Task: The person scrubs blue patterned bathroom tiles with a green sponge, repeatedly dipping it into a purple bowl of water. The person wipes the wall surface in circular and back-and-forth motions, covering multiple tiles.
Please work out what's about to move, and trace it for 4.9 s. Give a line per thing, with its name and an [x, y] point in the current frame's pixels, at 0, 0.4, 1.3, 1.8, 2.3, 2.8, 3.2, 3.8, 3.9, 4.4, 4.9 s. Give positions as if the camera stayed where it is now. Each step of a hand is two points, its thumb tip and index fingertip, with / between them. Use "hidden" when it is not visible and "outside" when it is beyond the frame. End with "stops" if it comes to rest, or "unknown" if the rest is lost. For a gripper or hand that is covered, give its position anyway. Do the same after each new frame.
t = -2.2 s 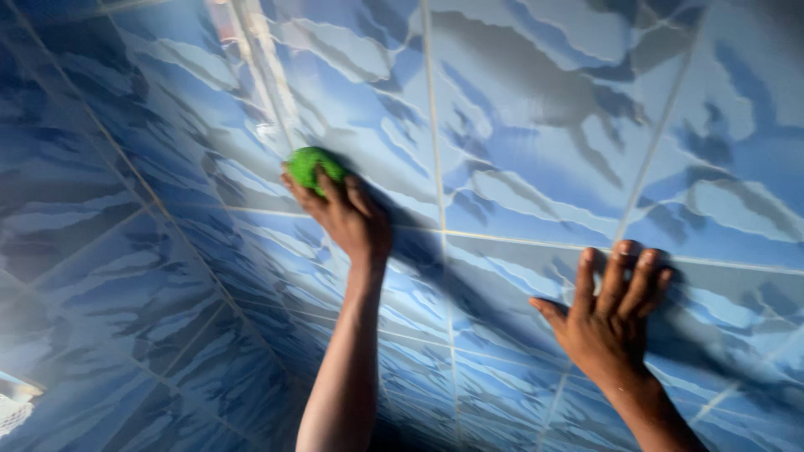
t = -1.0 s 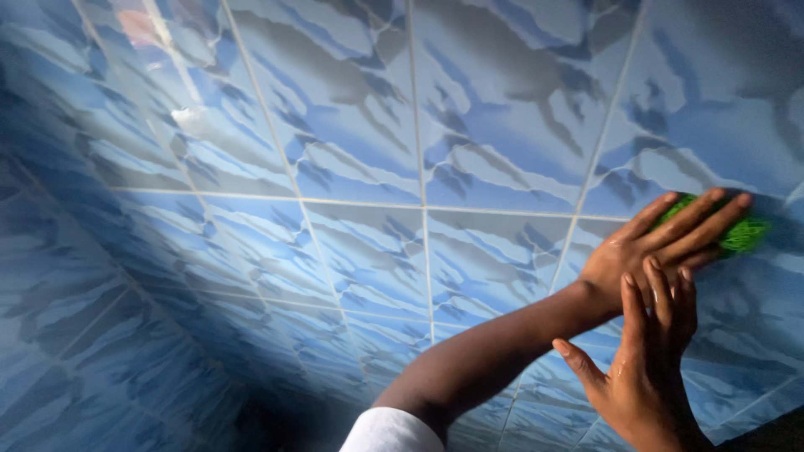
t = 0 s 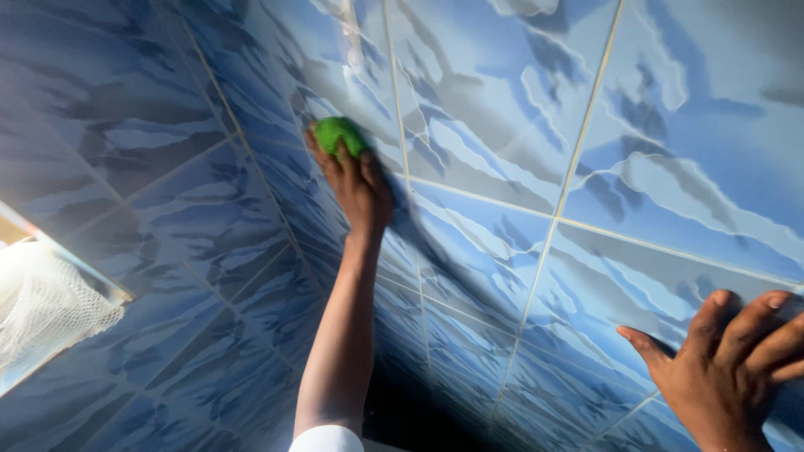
green mesh sponge: [337, 137] [378, 206] outside outside [566, 278] [345, 203] [403, 262] [782, 382] outside outside [742, 411]
left hand: [365, 159]/[341, 137] [404, 220]/[379, 203] outside outside [577, 300]/[577, 281] [366, 219]/[343, 205] [423, 272]/[398, 255] outside outside outside [740, 427]/[744, 418]
right hand: [632, 344]/[722, 299] [605, 349]/[689, 313] outside outside [653, 422]/[727, 378] [608, 385]/[673, 355] [588, 385]/[653, 358] outside outside outside outside

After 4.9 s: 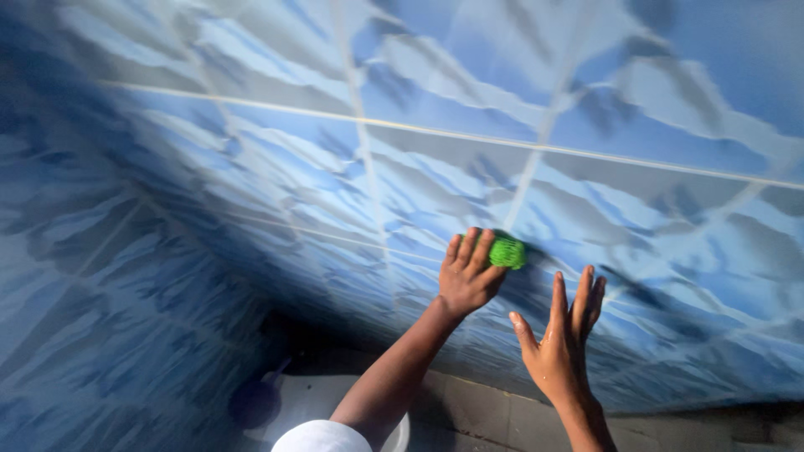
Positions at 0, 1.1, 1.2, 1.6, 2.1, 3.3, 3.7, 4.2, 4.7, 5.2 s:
green mesh sponge: [504, 252] [267, 235] [301, 242] [489, 275] [681, 309] outside outside outside outside outside
left hand: [503, 265]/[505, 258] [287, 234]/[261, 234] [323, 242]/[293, 236] [506, 292]/[498, 268] [664, 331]/[681, 316] outside outside outside outside outside
right hand: [511, 315]/[558, 273] [429, 283]/[460, 254] [425, 287]/[455, 252] [498, 354]/[530, 311] [636, 395]/[695, 366] [755, 158]/outside [537, 174]/[614, 65] [401, 184]/[427, 90] [378, 185]/[400, 93] [408, 233]/[434, 138]

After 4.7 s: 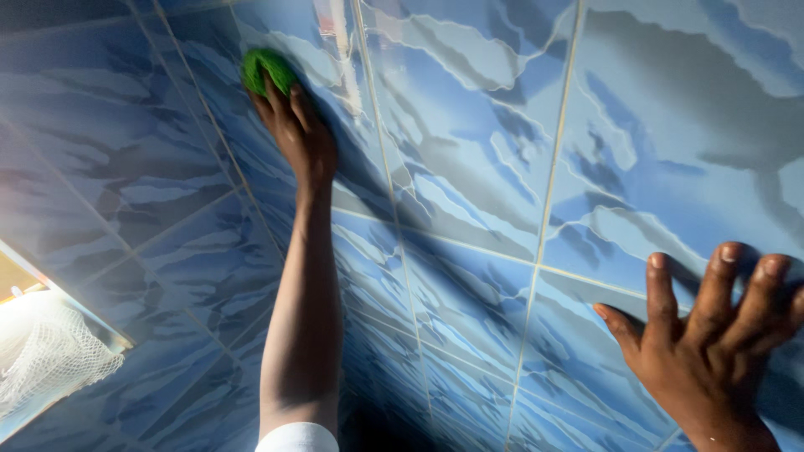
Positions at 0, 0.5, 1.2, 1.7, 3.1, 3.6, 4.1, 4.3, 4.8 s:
green mesh sponge: [268, 72] [569, 129] outside outside [514, 241] outside outside outside [700, 324]
left hand: [295, 93]/[268, 70] [597, 163]/[579, 131] outside outside [551, 258]/[518, 233] outside outside outside [708, 349]/[706, 332]
right hand: [604, 320]/[656, 259] [649, 370]/[704, 301] outside outside [689, 355]/[779, 321] outside outside outside outside

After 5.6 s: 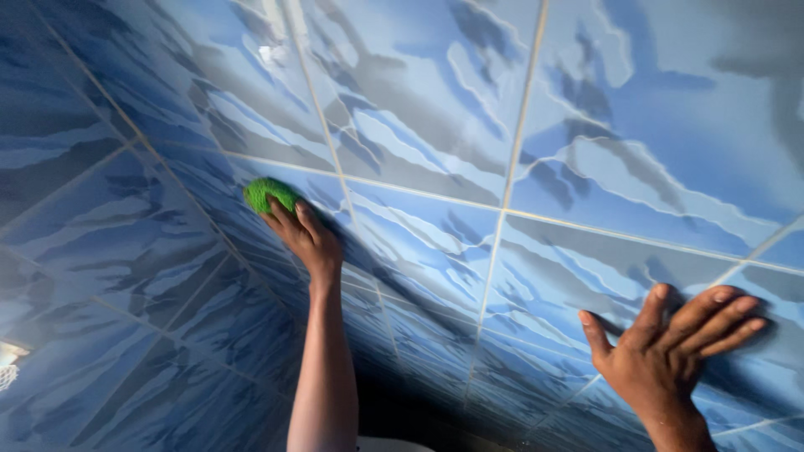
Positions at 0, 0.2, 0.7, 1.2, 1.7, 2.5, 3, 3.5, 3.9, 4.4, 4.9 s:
green mesh sponge: [270, 196] [330, 226] [632, 291] outside outside [370, 255] [374, 295] [634, 352] outside outside outside
left hand: [301, 207]/[272, 196] [357, 236]/[324, 219] [659, 314]/[647, 279] outside outside [387, 271]/[366, 257] [391, 295]/[369, 293] [666, 372]/[651, 345] outside outside outside
right hand: [585, 322]/[665, 289] [572, 325]/[656, 295] [662, 408]/[734, 339] outside outside [607, 369]/[685, 348] [578, 352]/[646, 338] [661, 431]/[712, 389] outside outside outside

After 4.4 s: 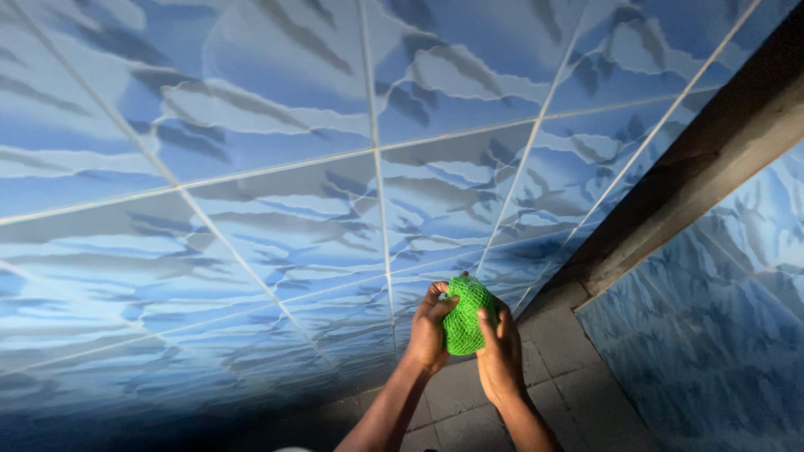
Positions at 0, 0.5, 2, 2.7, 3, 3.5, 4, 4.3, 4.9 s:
green mesh sponge: [466, 315] [319, 344] hidden outside outside outside outside outside outside
left hand: [452, 297]/[452, 286] [297, 349]/[311, 292] unknown
right hand: [483, 314]/[478, 302] [323, 321]/[328, 295] [202, 248]/[165, 186] [224, 210]/[213, 138] [400, 122]/[434, 68] [425, 131]/[452, 103] [213, 177]/[202, 115] [141, 224]/[97, 154] [80, 248]/[30, 171]

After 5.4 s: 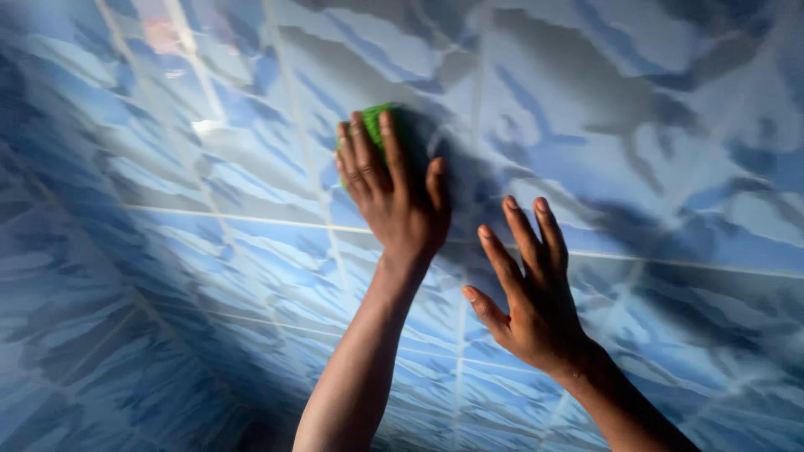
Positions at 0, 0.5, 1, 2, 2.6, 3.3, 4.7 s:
green mesh sponge: [371, 136] [784, 140] [705, 217] [147, 179] [282, 230] [736, 217] [169, 240]
left hand: [437, 157]/[385, 114] outside [725, 267]/[774, 229] [172, 194]/[140, 167] [309, 236]/[271, 221] [776, 257]/[800, 209] [191, 255]/[166, 235]
right hand: [467, 289]/[484, 229] [715, 286]/[788, 236] [632, 304]/[687, 261] [455, 307]/[467, 270] [439, 309]/[450, 268] [642, 332]/[680, 281] [439, 332]/[456, 295]

